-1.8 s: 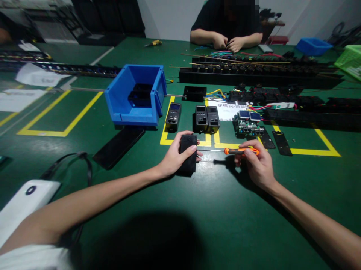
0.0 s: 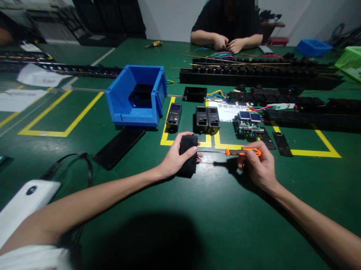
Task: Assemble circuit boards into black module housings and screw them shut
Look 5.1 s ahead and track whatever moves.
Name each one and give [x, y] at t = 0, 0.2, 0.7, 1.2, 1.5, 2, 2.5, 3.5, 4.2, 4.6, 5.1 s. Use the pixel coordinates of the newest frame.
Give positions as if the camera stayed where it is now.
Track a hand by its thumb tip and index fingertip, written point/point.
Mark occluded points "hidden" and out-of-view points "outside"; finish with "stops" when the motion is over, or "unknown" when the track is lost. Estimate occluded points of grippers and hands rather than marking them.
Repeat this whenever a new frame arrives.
left hand: [198, 147]/[193, 136] [198, 148]/[194, 136] [198, 149]/[194, 136] [192, 142]/[192, 135] [194, 143]/[192, 136] [193, 144]/[190, 137] stops
right hand: [247, 151]/[245, 150] [247, 149]/[244, 150] [247, 151]/[244, 150] [244, 154]/[244, 149] [242, 154]/[241, 152] [244, 156]/[244, 149] [241, 153]/[238, 154] [241, 156]/[242, 151] [242, 152]/[239, 154] [240, 154]/[239, 151] [240, 157]/[241, 149]

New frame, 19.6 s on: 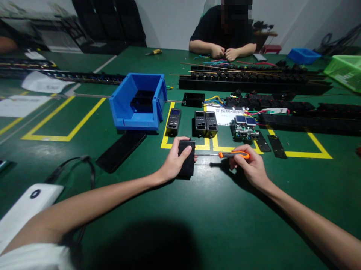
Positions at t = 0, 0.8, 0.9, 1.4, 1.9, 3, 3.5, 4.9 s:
orange and black screwdriver: [230, 155] [230, 155] [230, 155] [230, 155] [229, 156] [229, 157] [226, 161] [222, 167]
right hand: [234, 156]/[235, 154] [234, 157]/[235, 154] [233, 157]/[234, 153] [234, 157]/[235, 153] [234, 155]/[232, 155] [234, 157]/[229, 157] [229, 160]/[227, 160] [217, 165]/[215, 171]

